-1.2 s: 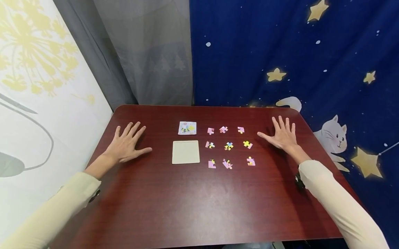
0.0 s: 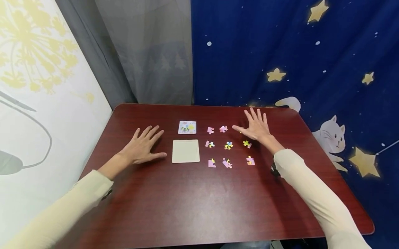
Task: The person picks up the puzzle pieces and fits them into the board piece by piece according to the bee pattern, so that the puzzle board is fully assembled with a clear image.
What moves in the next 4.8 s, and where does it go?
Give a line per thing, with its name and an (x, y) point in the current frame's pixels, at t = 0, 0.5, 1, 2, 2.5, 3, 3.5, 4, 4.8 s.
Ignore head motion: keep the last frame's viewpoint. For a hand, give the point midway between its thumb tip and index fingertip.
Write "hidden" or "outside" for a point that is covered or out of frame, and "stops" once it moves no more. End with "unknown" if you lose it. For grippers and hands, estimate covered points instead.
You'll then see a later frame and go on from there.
pink corner puzzle piece: (210, 130) (210, 130) (210, 130) (210, 130) (208, 131) (208, 131) (207, 131) (204, 131) (193, 137)
right hand: (237, 118) (224, 121) (214, 126) (207, 130) (205, 132) (205, 131) (204, 131) (202, 131) (191, 137)

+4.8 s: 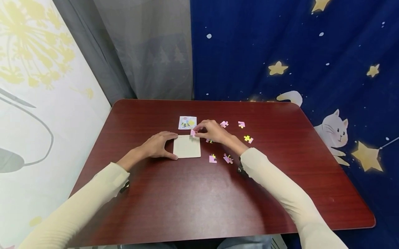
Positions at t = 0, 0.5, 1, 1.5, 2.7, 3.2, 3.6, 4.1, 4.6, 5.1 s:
pink corner puzzle piece: (193, 133) (185, 139) (180, 140) stops
right hand: (191, 133) (182, 138) (177, 141) (175, 142) (175, 141) (178, 138) (184, 134) (199, 127) (215, 122) (222, 123)

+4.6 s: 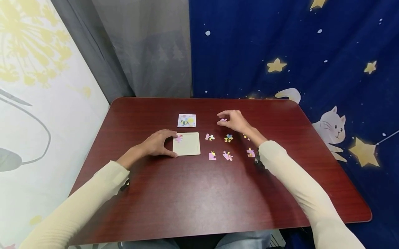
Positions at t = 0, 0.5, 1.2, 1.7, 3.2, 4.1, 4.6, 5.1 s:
pink edge puzzle piece with red patch: (223, 121) (223, 122) (222, 122) (220, 124) (204, 130) (192, 135) (188, 136) (187, 136)
right hand: (214, 119) (221, 121) (219, 122) (217, 124) (200, 129) (189, 134) (185, 136) (184, 136)

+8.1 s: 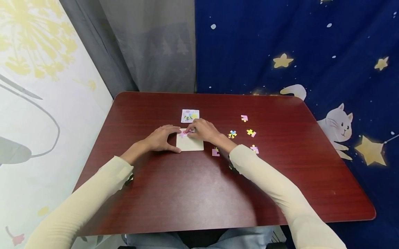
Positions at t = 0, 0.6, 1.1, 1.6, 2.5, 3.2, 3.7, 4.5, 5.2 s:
pink corner puzzle piece with yellow spot: (244, 118) (244, 118) (244, 118) (244, 118) hidden (244, 118) (240, 122) (234, 125) (233, 125)
right hand: (183, 134) (185, 133) (194, 129) (205, 124) (232, 116) (242, 118) (237, 121) (232, 124) (231, 123)

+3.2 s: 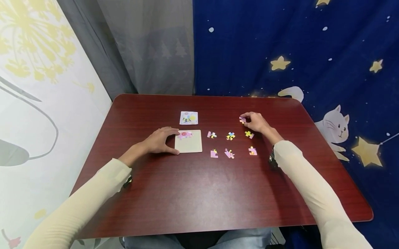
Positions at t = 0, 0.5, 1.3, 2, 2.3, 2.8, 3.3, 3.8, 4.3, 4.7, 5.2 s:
pink corner puzzle piece with yellow spot: (243, 120) (238, 123) (232, 127) (231, 126) (232, 126) (231, 125) (230, 125) (230, 125) (227, 125) (223, 124) (217, 125)
right hand: (240, 119) (235, 122) (230, 126) (229, 125) (228, 125) (227, 123) (228, 124) (227, 124) (224, 124) (220, 124) (213, 125)

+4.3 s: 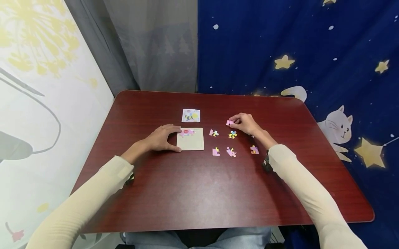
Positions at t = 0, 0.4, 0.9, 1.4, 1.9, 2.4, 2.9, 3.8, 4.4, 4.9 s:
pink corner puzzle piece with yellow spot: (230, 123) (226, 123) (219, 123) (209, 126) (200, 130) (199, 131) stops
right hand: (227, 123) (223, 123) (216, 123) (204, 126) (195, 131) (194, 129) (194, 131) (193, 133) stops

